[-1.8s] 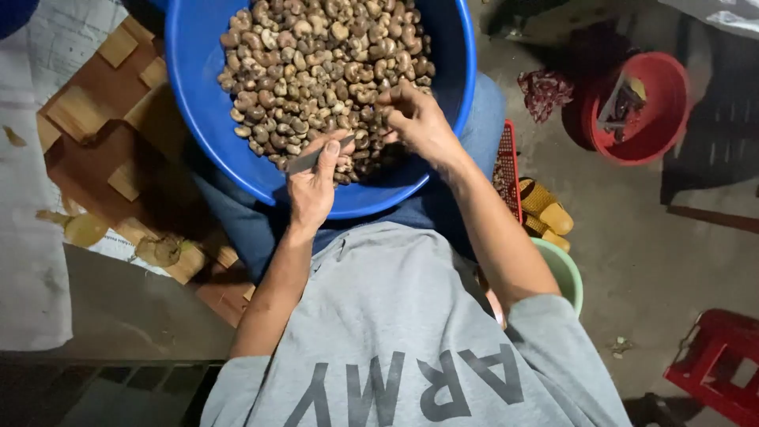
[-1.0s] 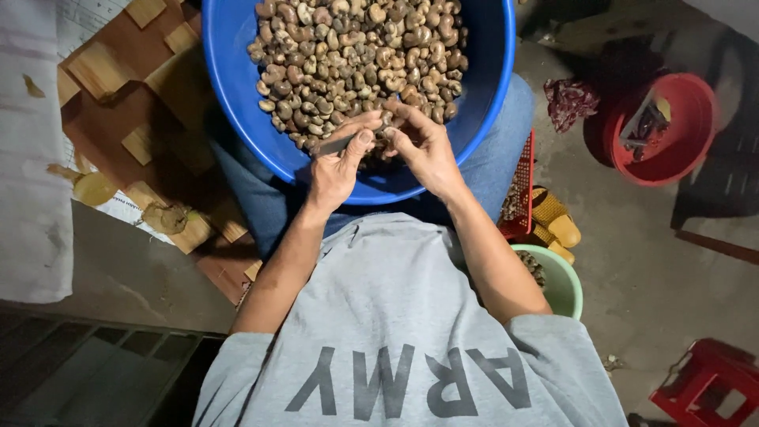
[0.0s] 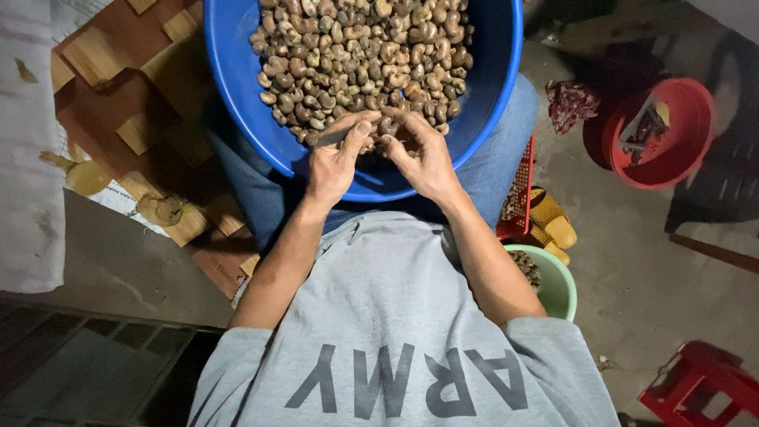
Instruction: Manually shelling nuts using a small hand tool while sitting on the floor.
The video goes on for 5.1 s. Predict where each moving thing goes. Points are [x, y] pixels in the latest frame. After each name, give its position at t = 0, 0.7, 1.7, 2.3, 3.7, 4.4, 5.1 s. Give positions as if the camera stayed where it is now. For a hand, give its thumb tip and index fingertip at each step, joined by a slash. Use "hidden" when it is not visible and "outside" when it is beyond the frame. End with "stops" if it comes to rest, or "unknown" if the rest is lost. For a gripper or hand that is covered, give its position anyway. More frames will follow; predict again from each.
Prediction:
small flat dark knife: [340, 135] [340, 141] [347, 140] [346, 140] [358, 140] [358, 145] [344, 141]
brown cashew nut: [387, 127] [387, 128] [507, 181] hidden hidden hidden hidden
right hand: [385, 138]/[384, 112] [396, 137]/[385, 110] [517, 187]/[509, 166] [511, 269]/[527, 260] [575, 205]/[582, 194] [539, 124]/[552, 99] [416, 32]/[420, 19]

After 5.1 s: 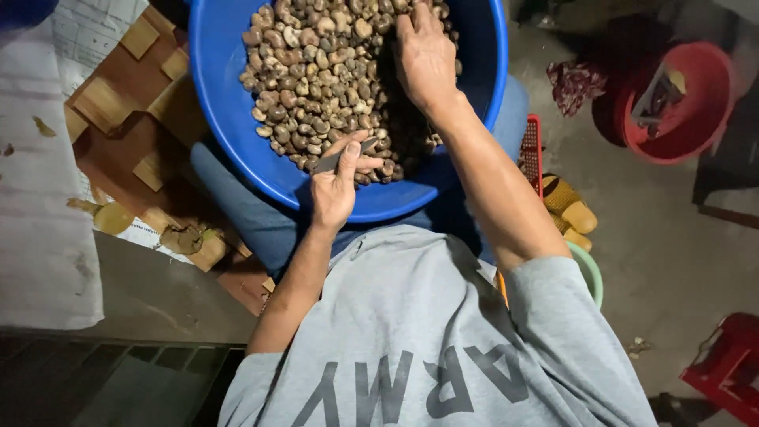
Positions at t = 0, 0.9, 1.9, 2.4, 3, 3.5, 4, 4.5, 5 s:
small flat dark knife: [340, 158] [330, 159] [325, 160] [327, 160] [329, 160] [331, 165] [327, 162] [329, 162] [336, 158]
right hand: [402, 39]/[404, 25] [382, 133]/[374, 117] [368, 153]/[368, 126] [368, 151]/[369, 126] [375, 153]/[373, 133] [371, 147]/[366, 133] [381, 143]/[363, 127] [389, 144]/[376, 124] [539, 233]/[540, 241]

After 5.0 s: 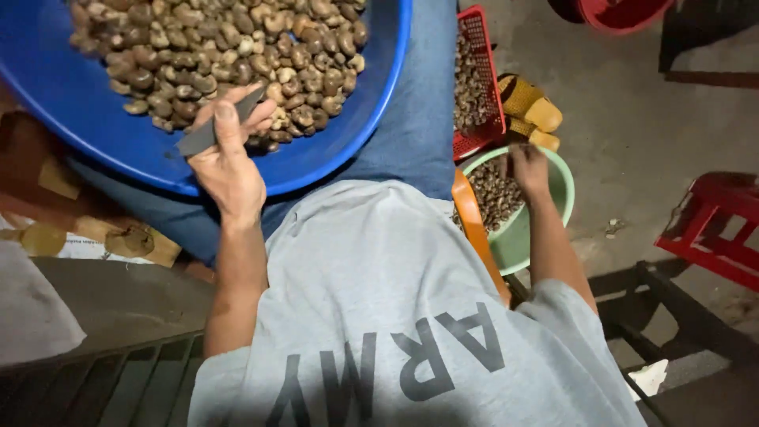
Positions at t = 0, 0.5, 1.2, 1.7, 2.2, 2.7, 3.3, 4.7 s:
brown cashew nut: hidden hidden hidden [258, 83] [256, 89] [258, 91] [252, 99] [264, 92]
left hand: [219, 107]/[243, 92] [214, 107]/[232, 85] [216, 107]/[228, 83] [222, 110]/[233, 84] [223, 113]/[234, 91] [220, 113]/[233, 91] [235, 110]/[241, 92] [225, 120]/[237, 97]
right hand: [501, 147]/[503, 154] [467, 61]/[461, 41] outside [263, 91]/[252, 69] [263, 96]/[253, 73] [261, 101]/[258, 78] [252, 104]/[250, 79] [264, 107]/[263, 76]

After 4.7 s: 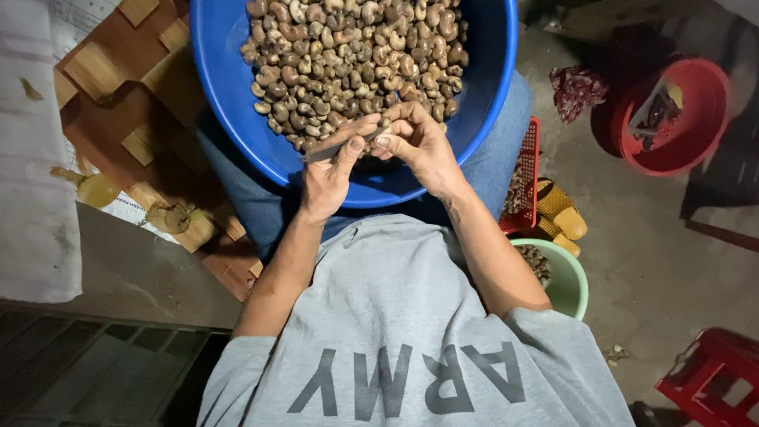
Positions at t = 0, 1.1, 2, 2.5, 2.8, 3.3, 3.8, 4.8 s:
right hand: [381, 138]/[386, 117] [383, 136]/[387, 115] [385, 136]/[389, 116] [529, 162]/[535, 154] [522, 240]/[533, 241] [540, 174]/[547, 161] [386, 53]/[381, 22] [386, 126]/[377, 102]

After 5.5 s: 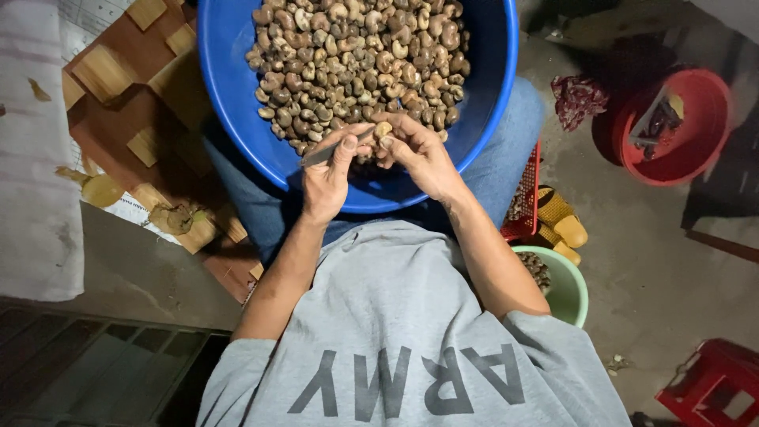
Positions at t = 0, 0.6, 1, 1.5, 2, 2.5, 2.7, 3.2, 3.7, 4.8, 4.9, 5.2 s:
left hand: [350, 137]/[366, 125] [355, 136]/[370, 127] [358, 138]/[372, 130] [355, 138]/[368, 126] [355, 139]/[370, 130] [355, 139]/[368, 129] [353, 137]/[366, 128] [353, 137]/[366, 127] [359, 138]/[371, 125] [368, 143]/[374, 132] [363, 142]/[371, 131] [362, 140]/[370, 129]
right hand: [385, 139]/[375, 115] [379, 140]/[372, 126] [377, 141]/[375, 120] [381, 137]/[373, 120] [374, 144]/[376, 124] [372, 146]/[380, 128] [372, 144]/[382, 123] [379, 138]/[375, 122] [395, 126]/[378, 116] [384, 141]/[380, 116] stops

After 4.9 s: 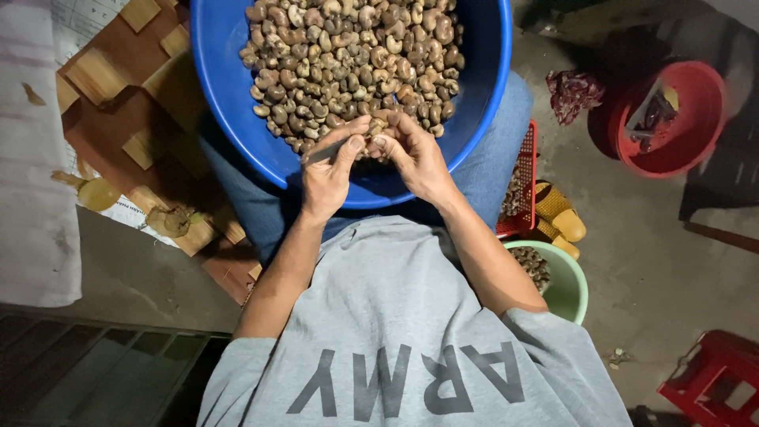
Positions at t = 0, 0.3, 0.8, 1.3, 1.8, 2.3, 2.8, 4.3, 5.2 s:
tan cashew nut: [377, 127] [377, 127] [376, 127] [378, 128] [379, 127] [379, 127] [379, 128] [552, 223] hidden
right hand: [380, 138]/[375, 115] [378, 137]/[375, 113] [380, 137]/[375, 114] [376, 139]/[375, 119] [374, 139]/[378, 120] [375, 140]/[379, 117] [374, 138]/[378, 116] [541, 223]/[546, 224] [403, 83]/[395, 61]

